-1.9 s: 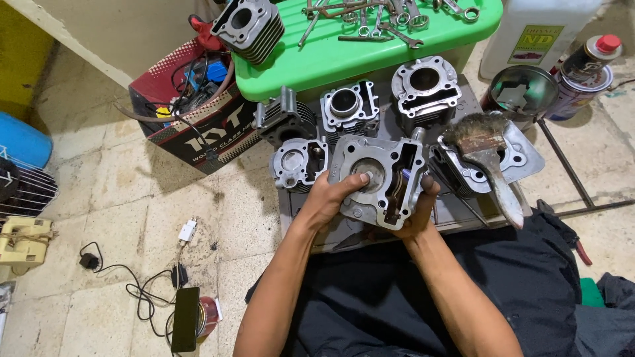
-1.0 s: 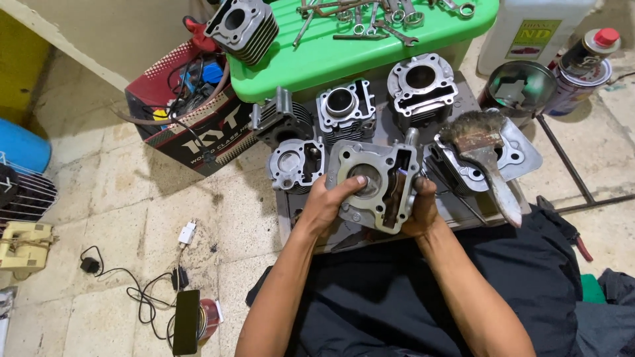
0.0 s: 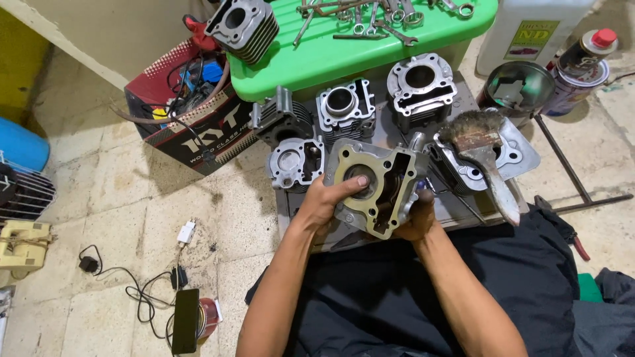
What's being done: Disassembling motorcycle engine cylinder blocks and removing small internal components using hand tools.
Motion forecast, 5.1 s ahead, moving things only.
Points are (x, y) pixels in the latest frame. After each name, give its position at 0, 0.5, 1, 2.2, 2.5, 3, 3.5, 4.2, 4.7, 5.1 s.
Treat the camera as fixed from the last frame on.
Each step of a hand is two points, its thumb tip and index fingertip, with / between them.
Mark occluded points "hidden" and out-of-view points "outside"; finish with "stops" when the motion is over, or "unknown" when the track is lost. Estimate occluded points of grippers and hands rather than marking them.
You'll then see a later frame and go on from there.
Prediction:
large finned cylinder head: (374, 187) (372, 187) (373, 181) (306, 20) (310, 23) (312, 26) (307, 25) (310, 18) (313, 20) (306, 29)
left hand: (364, 177)/(354, 176) (361, 179)/(354, 176) (362, 174)/(360, 173) (298, 25)/(283, 30) (299, 27)/(286, 29) (302, 34)/(295, 28) (300, 38)/(287, 34) (305, 50)/(284, 43) (311, 52)/(278, 29) (300, 60)/(274, 24)
right hand: (421, 176)/(404, 194) (420, 174)/(402, 191) (420, 168)/(402, 186) (411, 273)/(404, 259) (424, 283)/(413, 272) (416, 291)/(404, 278) (409, 293)/(400, 282) (414, 294)/(403, 283) stops

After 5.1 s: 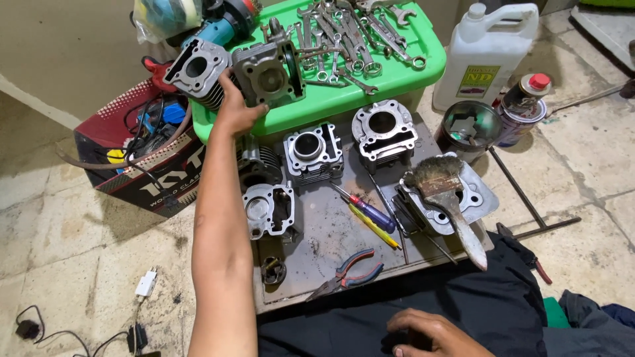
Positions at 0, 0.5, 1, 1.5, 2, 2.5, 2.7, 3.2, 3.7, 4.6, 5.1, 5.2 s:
metal piston: (273, 271) (273, 271) (273, 271) (273, 271) (273, 271) (273, 271) (273, 273) (270, 271) (309, 288) (376, 261) (380, 263) (382, 263)
left hand: (264, 105)/(236, 71) (262, 105)/(232, 69) (285, 217)/(244, 185) (290, 233)/(259, 211) (273, 236)/(259, 222) (273, 270)/(246, 250) (286, 277)/(270, 260) (275, 274)/(268, 260) (306, 300)/(298, 285) (299, 269)/(298, 254) stops
right hand: (396, 347)/(384, 333) (389, 349)/(378, 335) outside outside outside outside outside outside (325, 337)/(329, 285) (367, 281)/(379, 243) (374, 282)/(386, 245) (376, 281)/(387, 245)

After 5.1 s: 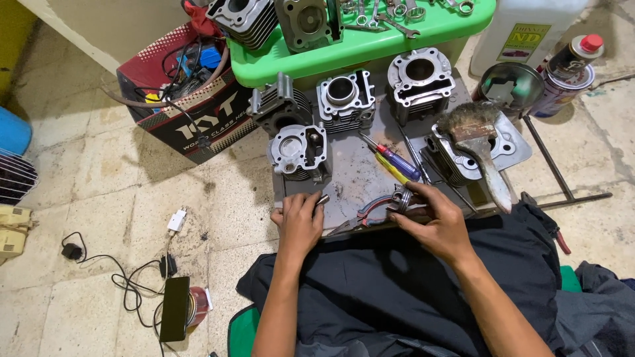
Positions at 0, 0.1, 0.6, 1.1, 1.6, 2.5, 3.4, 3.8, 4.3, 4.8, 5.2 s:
metal piston: (404, 199) (406, 201) (422, 210) hidden hidden hidden hidden (407, 189) (425, 202) (394, 225) (371, 227)
red and blue pliers: (367, 213) (367, 213) (367, 213) (367, 213) (377, 215) (372, 217) (355, 177) (349, 183) (350, 197) (371, 207) (342, 206)
purple and yellow screwdrivers: (394, 163) (394, 163) (394, 163) (389, 160) (383, 158) (385, 171) (360, 195) (351, 209) (347, 228) (364, 235) (343, 234)
left hand: (320, 208)/(320, 194) (321, 208)/(320, 193) (321, 209)/(321, 196) (335, 222)/(337, 216) (368, 236)/(357, 211) (362, 235)/(349, 227) (355, 181)/(366, 185) (357, 184)/(360, 188) (363, 211)/(356, 210) (384, 227)/(380, 224) (366, 229)/(362, 225)
right hand: (396, 217)/(412, 183) (398, 217)/(412, 183) (408, 220)/(419, 190) (392, 177)/(401, 161) (395, 174)/(405, 167) (392, 192)/(400, 178) (358, 214)/(368, 195) (390, 206)/(396, 183) (419, 222)/(429, 193) (388, 244)/(399, 212) (431, 218)/(457, 194)

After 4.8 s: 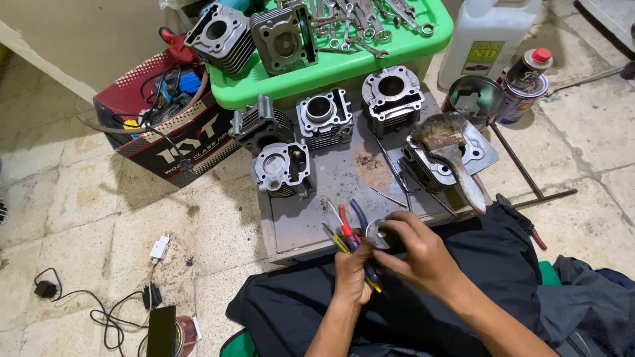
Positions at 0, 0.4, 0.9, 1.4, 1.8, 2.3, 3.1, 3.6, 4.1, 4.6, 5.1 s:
metal piston: (380, 234) (358, 238) (362, 241) (363, 243) (365, 246) (361, 248) (359, 253) (360, 240) (359, 216) (327, 224) (283, 232)
red and blue pliers: (356, 218) (331, 219) (335, 220) (338, 222) (341, 223) (338, 226) (336, 229) (335, 223) (322, 217) (290, 229) (248, 237)
purple and yellow screwdrivers: (352, 247) (332, 248) (335, 251) (337, 253) (340, 255) (339, 257) (341, 261) (346, 255) (322, 241) (294, 243) (266, 256)
thin metal rods: (396, 176) (396, 176) (396, 176) (393, 180) (395, 180) (391, 174) (386, 182) (377, 198) (331, 218) (305, 236) (279, 254)
left hand: (371, 237)/(366, 235) (354, 241)/(349, 237) (357, 244)/(352, 241) (357, 248)/(353, 243) (359, 250)/(357, 242) (354, 254)/(354, 245) (351, 258)/(356, 247) (351, 239)/(356, 233) (338, 233)/(345, 228) (316, 226)/(326, 220) (272, 235)/(272, 229)
right hand: (375, 254)/(384, 221) (415, 225)/(437, 201) (389, 214)/(408, 187) (394, 210)/(404, 197) (408, 206)/(413, 197) (412, 204)/(410, 197) (394, 205)/(405, 192) (391, 215)/(400, 216) (345, 248)/(357, 242) (323, 265)/(314, 252) (414, 191)/(403, 168)

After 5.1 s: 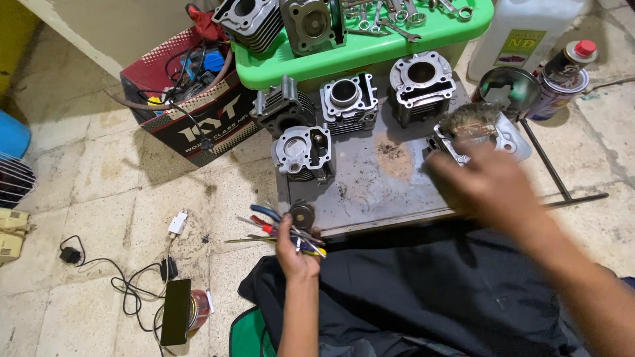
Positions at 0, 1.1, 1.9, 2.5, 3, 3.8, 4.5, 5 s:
metal piston: (301, 215) (295, 239) (277, 242) (277, 243) (274, 243) (262, 260) (273, 256) (265, 255)
red and blue pliers: (266, 217) (258, 238) (242, 250) (241, 251) (239, 251) (228, 279) (238, 267) (231, 270)
purple and yellow screwdrivers: (283, 237) (273, 260) (262, 266) (260, 268) (257, 267) (248, 292) (257, 283) (251, 285)
thin metal rods: (297, 236) (287, 259) (275, 262) (272, 263) (269, 262) (261, 281) (273, 275) (266, 276)
worn paint brush: (473, 129) (397, 155) (308, 189) (370, 157) (317, 187) (242, 206) (380, 154) (314, 209)
left hand: (290, 216)/(290, 211) (280, 243)/(285, 238) (262, 248)/(266, 242) (262, 250)/(269, 240) (260, 250)/(267, 241) (246, 271)/(257, 258) (257, 265)/(263, 258) (250, 263)/(257, 252)
right hand: (439, 181)/(430, 156) (398, 170)/(417, 158) (302, 199)/(303, 192) (363, 172)/(360, 162) (323, 193)/(312, 193) (248, 217)/(250, 207) (373, 148)/(374, 141) (309, 235)/(300, 222)

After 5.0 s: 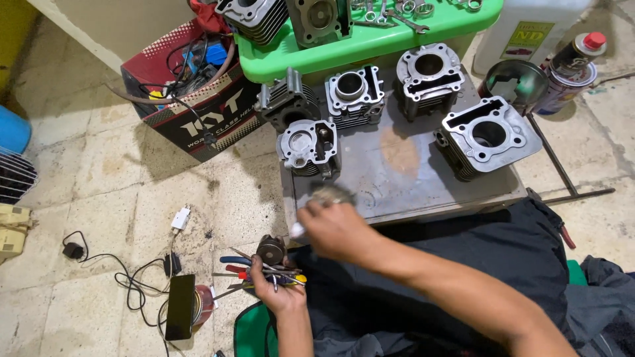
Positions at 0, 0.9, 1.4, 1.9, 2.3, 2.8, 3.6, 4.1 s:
metal piston: (271, 250) (260, 257) (253, 266) (265, 258) (290, 242) (343, 229) (384, 213) (412, 181)
red and blue pliers: (237, 265) (227, 275) (220, 284) (231, 273) (255, 246) (309, 215) (352, 185) (375, 169)
purple and yellow screwdrivers: (257, 280) (247, 287) (240, 295) (250, 286) (270, 267) (317, 242) (347, 210) (368, 178)
thin metal rods: (272, 271) (263, 279) (255, 285) (266, 277) (288, 264) (335, 252) (358, 213) (371, 189)
worn paint brush: (322, 203) (315, 203) (282, 183) (279, 194) (383, 163) (488, 122) stops
left hand: (256, 258)/(263, 247) (245, 269)/(254, 251) (238, 277)/(245, 263) (251, 267)/(258, 251) (277, 245)/(282, 241) (332, 226)/(340, 221) (375, 205)/(368, 201) (387, 191)/(369, 187)
right hand: (316, 230)/(308, 217) (303, 211)/(305, 208) (279, 197)/(279, 178) (277, 203)/(279, 194) (388, 182)/(383, 160) (506, 166)/(486, 137) (392, 231)/(372, 199) (405, 199)/(417, 166)

